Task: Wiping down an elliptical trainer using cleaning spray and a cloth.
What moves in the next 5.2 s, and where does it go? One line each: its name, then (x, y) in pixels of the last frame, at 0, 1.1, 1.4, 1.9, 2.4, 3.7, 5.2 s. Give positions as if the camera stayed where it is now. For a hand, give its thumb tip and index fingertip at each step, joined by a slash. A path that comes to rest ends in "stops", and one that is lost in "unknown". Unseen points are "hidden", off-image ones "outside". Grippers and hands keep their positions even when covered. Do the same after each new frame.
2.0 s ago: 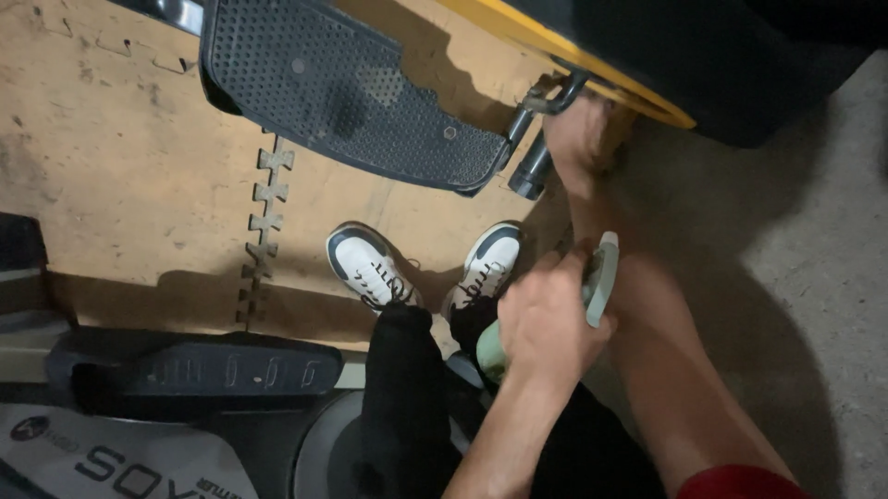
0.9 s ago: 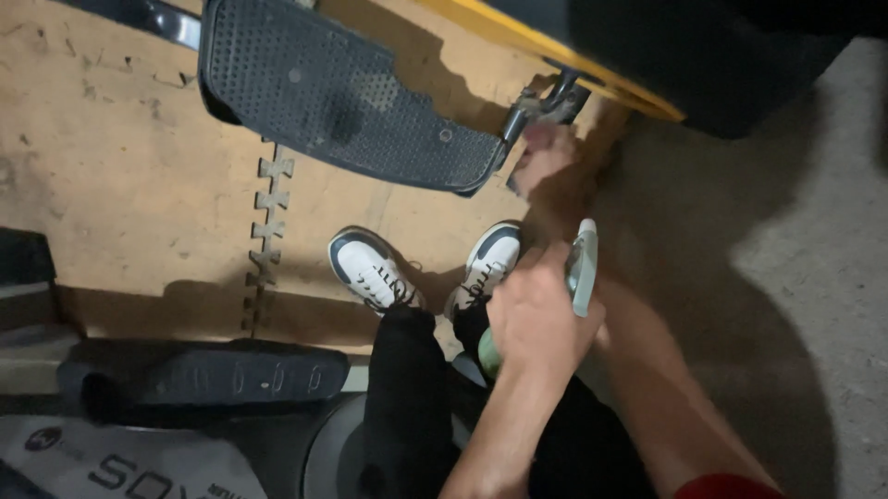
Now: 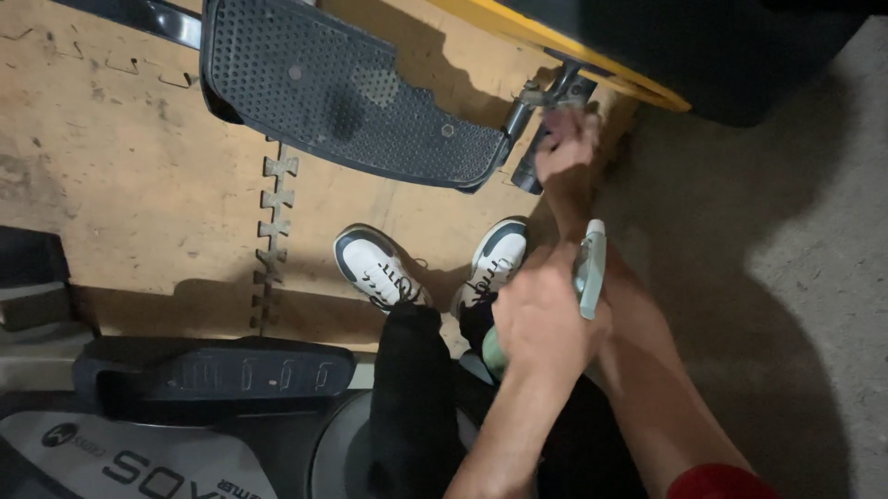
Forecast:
green spray bottle: (547, 310) (519, 308) (497, 442) hidden hidden hidden hidden
red and grey cloth: (562, 122) (541, 202) (555, 282) (690, 358) outside hidden hidden
left hand: (592, 304)/(572, 254) (551, 301)/(539, 270) (511, 394)/(494, 363) unknown
right hand: (553, 140)/(574, 112) (527, 200)/(520, 191) (550, 267)/(538, 246) (690, 324)/(677, 275) outside unknown

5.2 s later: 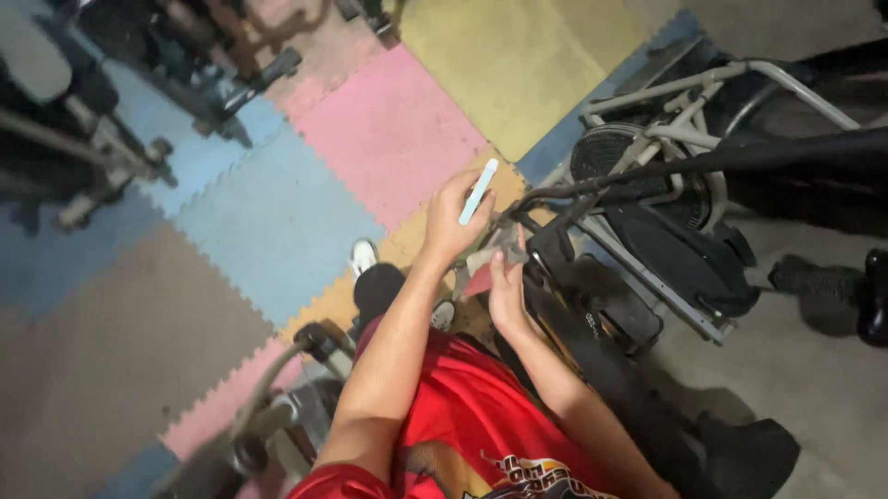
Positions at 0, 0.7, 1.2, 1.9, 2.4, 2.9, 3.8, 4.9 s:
green spray bottle: (469, 215) (498, 116) (580, 148) (615, 115) (653, 144) (667, 145) (650, 168) (489, 258)
red and grey cloth: (488, 266) (495, 214) (528, 219) (524, 220) (518, 258) (526, 248) (504, 283) (376, 441)
black and yellow elliptical trainer: (590, 326) (590, 326) (590, 326) (590, 326) (590, 326) (577, 313) (574, 321) (528, 349)
left hand: (489, 193)/(484, 170) (531, 108)/(542, 101) (609, 154)/(622, 149) (640, 132)/(659, 132) (685, 159)/(702, 160) (682, 167)/(696, 174) (683, 181)/(701, 180) (515, 276)/(511, 278)
right hand: (497, 252)/(517, 227) (517, 214)/(500, 216) (549, 224)/(522, 225) (543, 240)/(522, 225) (547, 264)/(537, 303) (555, 281)/(543, 281) (527, 309)/(527, 308) (412, 469)/(408, 470)

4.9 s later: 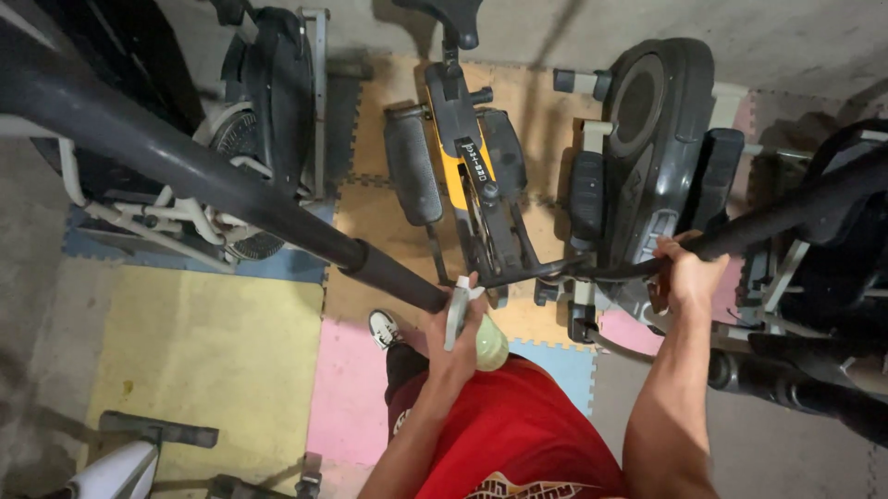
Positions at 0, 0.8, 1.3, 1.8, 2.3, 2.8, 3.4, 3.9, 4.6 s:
green spray bottle: (479, 330) (472, 335) (453, 345) (272, 400) (208, 317) (191, 183) (227, 91) outside outside
red and grey cloth: (666, 284) (647, 286) (617, 295) (443, 350) (340, 286) (340, 183) (385, 95) outside (439, 2)
black and yellow elliptical trainer: (472, 166) (471, 172) (472, 169) (467, 169) (467, 169) (467, 169) (467, 169) (467, 169) (487, 155)
left hand: (475, 299)/(476, 296) (473, 308)/(466, 282) (467, 327)/(460, 298) (284, 375)/(283, 345) (211, 288)/(217, 268) (194, 150)/(206, 141) (237, 56)/(246, 52) outside outside
right hand: (666, 240)/(669, 243) (656, 248)/(671, 251) (631, 282)/(669, 271) (458, 333)/(467, 323) (343, 278)/(342, 258) (334, 179)/(338, 160) (371, 85)/(383, 72) (445, 0)/outside (425, 25)/outside

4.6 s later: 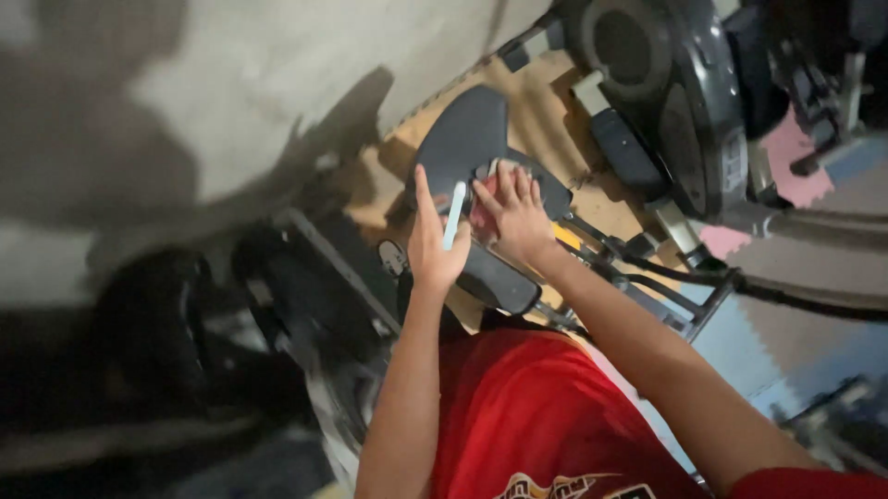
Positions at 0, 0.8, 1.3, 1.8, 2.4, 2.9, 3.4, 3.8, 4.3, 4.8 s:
green spray bottle: (448, 238) (412, 182) (399, 165) (383, 135) (400, 149) (400, 156) (458, 82) (484, 17) (457, 22) (453, 18)
red and grey cloth: (488, 204) (492, 175) (491, 175) (489, 189) (482, 188) (481, 200) (537, 140) (552, 79) (532, 65) (524, 95)
black and yellow elliptical trainer: (552, 229) (555, 243) (553, 246) (552, 240) (552, 240) (553, 241) (576, 219) (580, 194) (566, 185) (569, 189)
left hand: (458, 224)/(414, 166) (440, 156)/(437, 95) (425, 144)/(438, 107) (409, 125)/(437, 63) (424, 130)/(446, 83) (428, 135)/(441, 135) (487, 63)/(507, 60) outside (495, 4)/outside (484, 12)/outside
right hand: (488, 232)/(477, 179) (475, 195)/(502, 152) (481, 198)/(500, 154) (491, 181)/(491, 183) (486, 193)/(475, 182) (486, 201)/(473, 198) (545, 145)/(537, 134) (562, 85)/(554, 74) (543, 70)/(532, 57) (529, 102)/(516, 95)

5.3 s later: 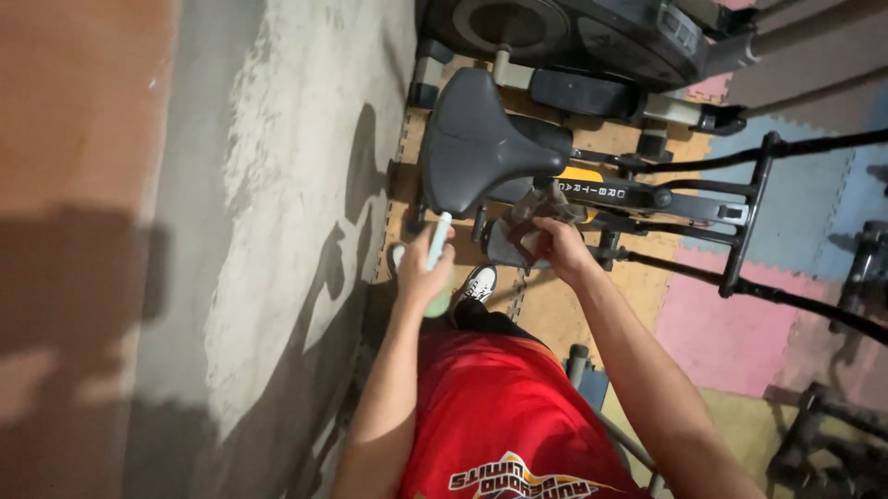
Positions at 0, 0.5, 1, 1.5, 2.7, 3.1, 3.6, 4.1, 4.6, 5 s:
green spray bottle: (437, 277) (417, 302) (395, 308) (469, 294) (510, 315) (512, 325) (525, 301) (530, 291) (534, 289) (533, 284)
red and grey cloth: (537, 222) (536, 148) (454, 198) (453, 115) (488, 171) (441, 136) (463, 107) (505, 168) (504, 163) (487, 157)
left hand: (449, 249)/(451, 233) (425, 279)/(422, 238) (402, 282)/(396, 250) (469, 274)/(451, 248) (513, 294)/(496, 275) (512, 307)/(491, 290) (520, 279)/(499, 265) (523, 269)/(502, 255) (529, 268)/(507, 253) (529, 262)/(506, 248)
right hand: (541, 219)/(535, 224) (521, 156)/(526, 134) (452, 223)/(436, 195) (454, 148)/(430, 124) (497, 180)/(479, 159) (431, 164)/(420, 144) (462, 129)/(439, 110) (508, 180)/(480, 163) (517, 186)/(489, 170) (497, 176)/(470, 158)

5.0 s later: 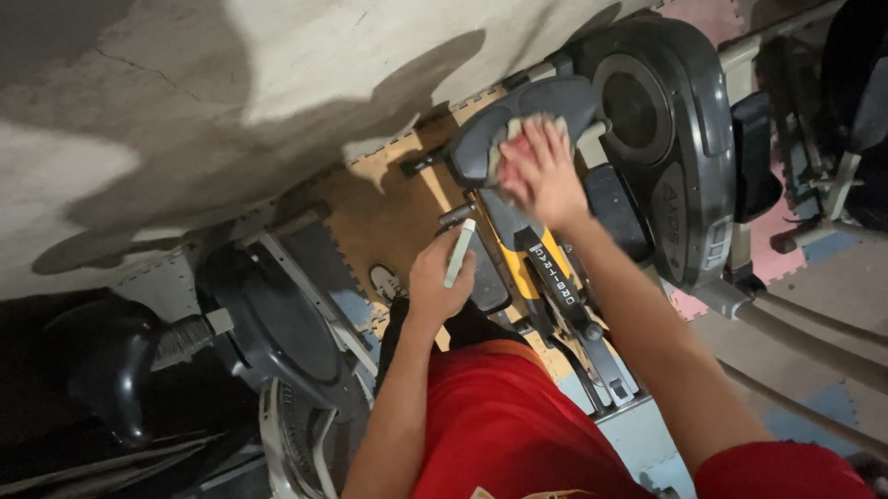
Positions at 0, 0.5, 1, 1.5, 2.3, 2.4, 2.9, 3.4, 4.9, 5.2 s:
green spray bottle: (452, 273) (451, 280) (426, 286) (406, 253) (422, 222) (419, 222) (412, 214) (412, 215) (402, 231) (402, 231)
red and grey cloth: (523, 152) (540, 176) (501, 129) (463, 216) (469, 160) (472, 154) (463, 137) (461, 137) (455, 147) hidden
left hand: (468, 253)/(463, 226) (464, 261)/(460, 230) (437, 266)/(432, 244) (416, 239)/(420, 225) (430, 209)/(434, 198) (427, 209)/(429, 199) (422, 206)/(422, 186) (422, 207)/(422, 186) (411, 223)/(414, 204) (417, 226)/(412, 210)
right hand: (514, 176)/(512, 139) (526, 195)/(536, 158) (480, 157)/(485, 111) (457, 225)/(449, 214) (461, 174)/(461, 151) (459, 169)/(465, 144) (453, 156)/(454, 138) (448, 152)/(450, 138) (454, 174)/(448, 159) (452, 172)/(448, 158)

